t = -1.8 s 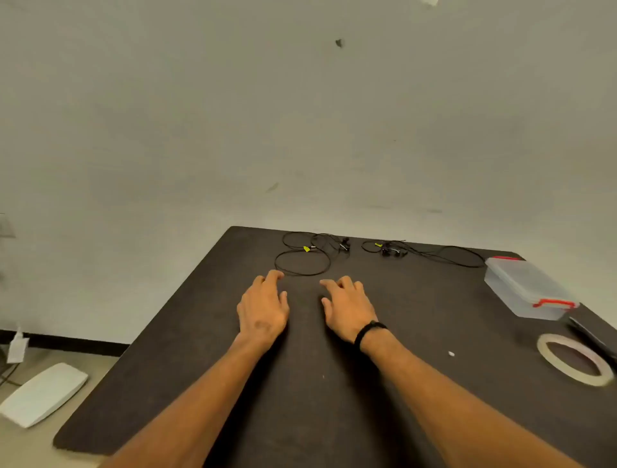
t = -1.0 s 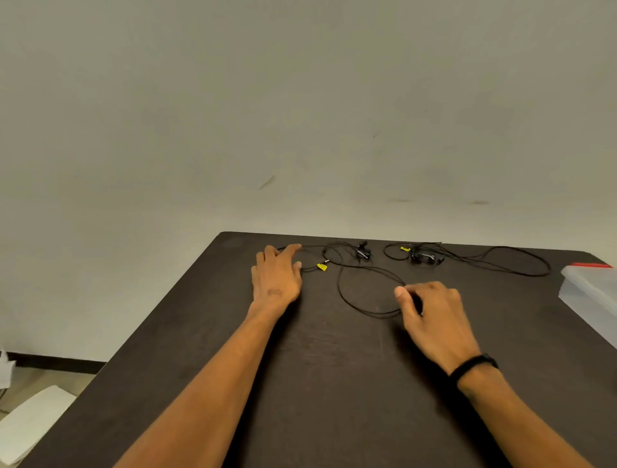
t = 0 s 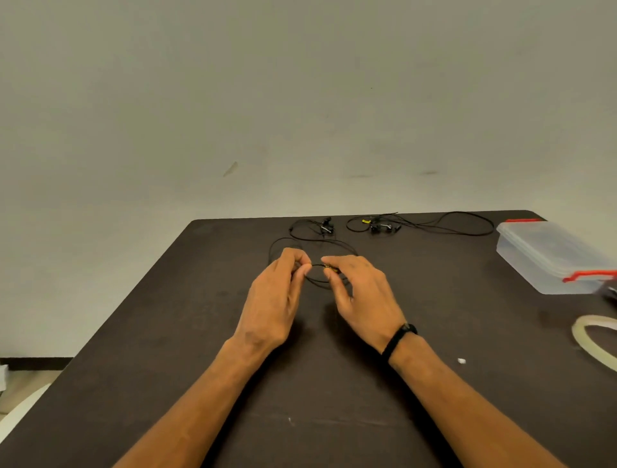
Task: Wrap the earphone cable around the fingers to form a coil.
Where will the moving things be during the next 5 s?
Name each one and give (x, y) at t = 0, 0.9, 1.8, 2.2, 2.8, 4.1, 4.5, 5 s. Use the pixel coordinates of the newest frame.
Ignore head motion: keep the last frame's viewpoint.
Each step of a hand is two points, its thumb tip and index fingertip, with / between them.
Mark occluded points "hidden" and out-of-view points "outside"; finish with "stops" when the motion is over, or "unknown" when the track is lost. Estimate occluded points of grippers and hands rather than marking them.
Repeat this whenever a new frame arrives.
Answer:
black earphones with yellow tag: (313, 253) (321, 256) (348, 253) (350, 262) (345, 268) (314, 264) (325, 262) (354, 272)
left hand: (307, 267)/(307, 269) (308, 267)/(300, 287) (328, 283)/(319, 295) (315, 276)/(307, 290) (324, 279)/(315, 288) (307, 281)/(301, 291) (289, 273)/(283, 289) (301, 287)/(294, 300)
right hand: (329, 274)/(326, 259) (346, 263)/(348, 266) (338, 280)/(332, 279) (422, 246)/(411, 241) (329, 281)/(318, 271) (329, 285)/(317, 279) (378, 262)/(370, 263) (312, 302)/(297, 272)

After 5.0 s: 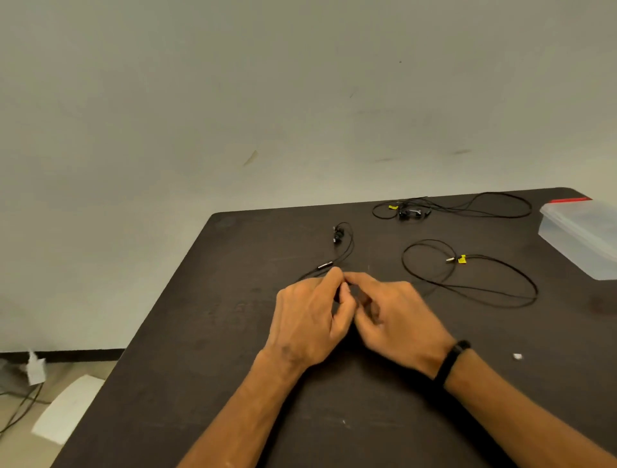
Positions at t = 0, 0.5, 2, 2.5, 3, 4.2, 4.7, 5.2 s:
black earphones with yellow tag: (405, 268) (427, 254) (424, 272) (446, 258) (440, 264) (424, 278) (384, 304) (417, 266)
left hand: (342, 283)/(336, 296) (347, 279)/(340, 295) (327, 271)/(319, 290) (319, 277)/(317, 292) (308, 265)/(324, 268) (334, 266)/(340, 269) (360, 287)/(353, 292) (386, 300)/(357, 323)
right hand: (354, 298)/(336, 267) (384, 259)/(372, 259) (360, 265)/(356, 266) (407, 244)/(399, 247) (360, 255)/(367, 281) (346, 268)/(358, 294) (390, 224)/(397, 250) (505, 195)/(439, 221)

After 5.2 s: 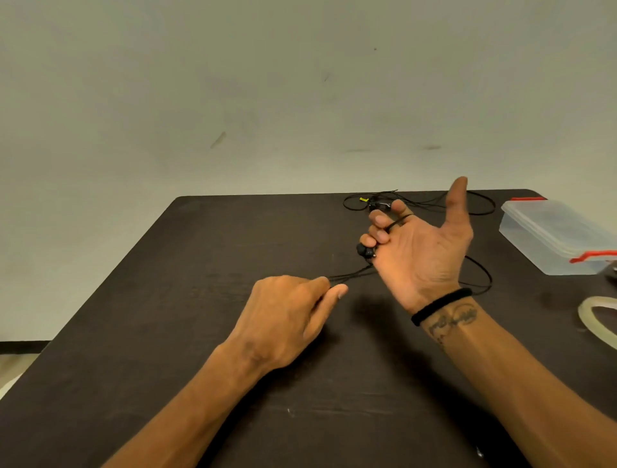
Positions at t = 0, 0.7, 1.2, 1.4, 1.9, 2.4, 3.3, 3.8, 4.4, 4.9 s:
black earphones with yellow tag: (374, 253) (354, 272) (326, 280) (358, 262) (333, 282) (308, 278) (367, 238) (324, 277) (322, 276) (363, 233)
left hand: (341, 286)/(311, 310) (296, 250)/(280, 275) (301, 247)/(295, 271) (330, 268)/(315, 294) (316, 256)/(309, 277) (289, 238)/(278, 266) (348, 289)/(318, 313) (312, 255)/(298, 275) (279, 233)/(257, 271) (313, 270)/(288, 275)
right hand: (462, 183)/(399, 208) (317, 241)/(306, 284) (337, 222)/(315, 271) (366, 227)/(351, 226) (325, 269)/(297, 268) (312, 236)/(317, 298) (449, 184)/(351, 195) (340, 222)/(288, 275) (334, 210)/(317, 284) (316, 260)/(347, 265)

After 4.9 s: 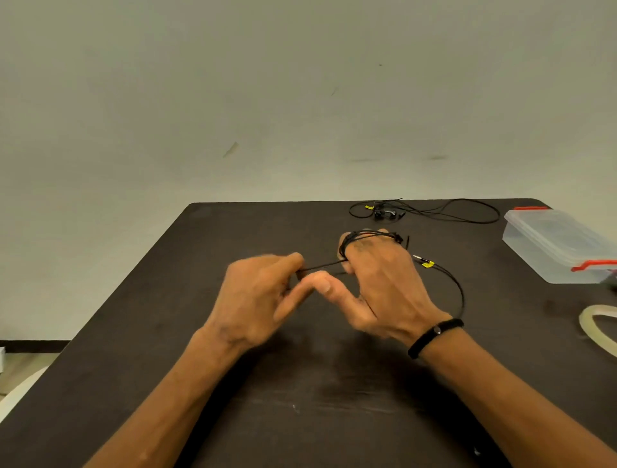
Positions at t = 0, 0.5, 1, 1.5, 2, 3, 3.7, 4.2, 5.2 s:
black earphones with yellow tag: (366, 239) (375, 245) (308, 293) (356, 250) (335, 275) (311, 293) (388, 256) (387, 330) (398, 220)
left hand: (319, 273)/(295, 279) (321, 265)/(293, 292) (280, 239)/(270, 263) (353, 299)/(330, 319) (309, 245)/(276, 277) (291, 279)/(290, 307) (349, 265)/(311, 297) (385, 183)/(314, 223) (375, 291)/(325, 336)
right hand: (321, 264)/(351, 269) (391, 207)/(400, 257) (337, 224)/(309, 305) (423, 201)/(328, 217) (361, 221)/(298, 268) (377, 208)/(274, 275) (424, 185)/(354, 241) (403, 230)/(338, 329) (463, 134)/(352, 190)

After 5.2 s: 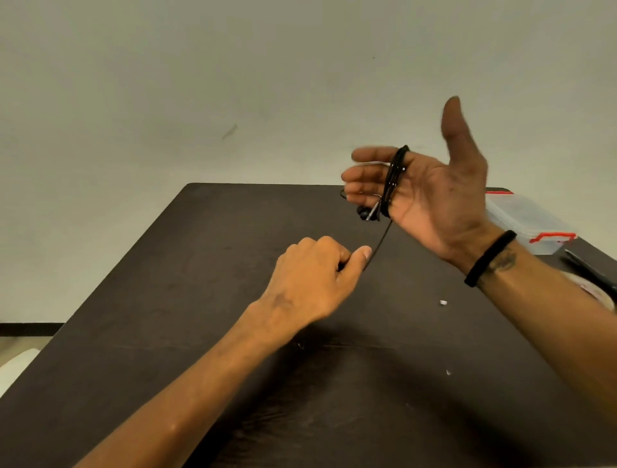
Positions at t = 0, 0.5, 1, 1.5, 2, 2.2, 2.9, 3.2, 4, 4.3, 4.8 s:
black earphones with yellow tag: (391, 183) (384, 271) (389, 239) (377, 250) (373, 250) (372, 246) (376, 238) (371, 242) (372, 240) (366, 240) (354, 239)
left hand: (370, 246)/(328, 282) (361, 208)/(345, 219) (376, 221)/(381, 217) (371, 238)/(381, 247) (365, 236)/(370, 249) (360, 232)/(362, 242) (355, 243)/(353, 232) (337, 221)/(338, 218) (350, 217)/(361, 239) (357, 234)/(364, 239) (346, 219)/(356, 227)
right hand: (445, 112)/(353, 160) (383, 191)/(346, 286) (418, 168)/(431, 230) (392, 200)/(412, 241) (375, 211)/(393, 241) (375, 213)/(373, 231) (387, 217)/(378, 218) (381, 225)/(373, 226) (382, 223)/(371, 220) (381, 225)/(369, 223) (365, 239)/(363, 234)

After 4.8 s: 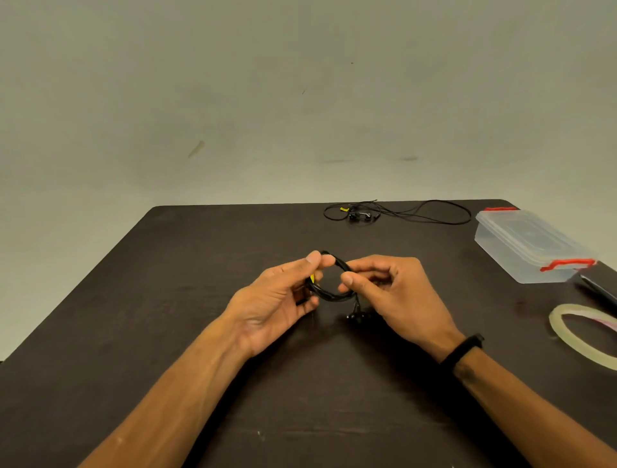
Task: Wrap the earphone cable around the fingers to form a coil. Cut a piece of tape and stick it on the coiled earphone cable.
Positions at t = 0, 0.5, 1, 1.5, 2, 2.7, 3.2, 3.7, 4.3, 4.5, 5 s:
black earphones with yellow tag: (333, 279) (333, 281) (331, 285) (335, 279) (373, 335) (384, 355) stops
black scissors: (602, 292) (602, 292) (602, 292) (602, 292) (602, 292) (602, 292) (602, 292) outside outside outside outside
roll of clear tape: (588, 335) (588, 335) (588, 335) (588, 335) (588, 335) (588, 335) (588, 335) (588, 335) (593, 338) (606, 349) (608, 356)
left hand: (320, 257)/(334, 265) (317, 264)/(319, 252) (331, 287)/(330, 251) (320, 257)/(329, 243) (358, 324)/(354, 308) (415, 304)/(412, 286) (585, 355)/(542, 307) (569, 331)/(561, 328) (569, 335)/(566, 341) (578, 350)/(576, 354) (573, 358)/(577, 359)
right hand: (346, 277)/(344, 271) (350, 277)/(348, 274) (347, 280)/(344, 281) (356, 273)/(355, 279) (396, 332)/(402, 338) (484, 335)/(486, 342) outside outside outside outside outside

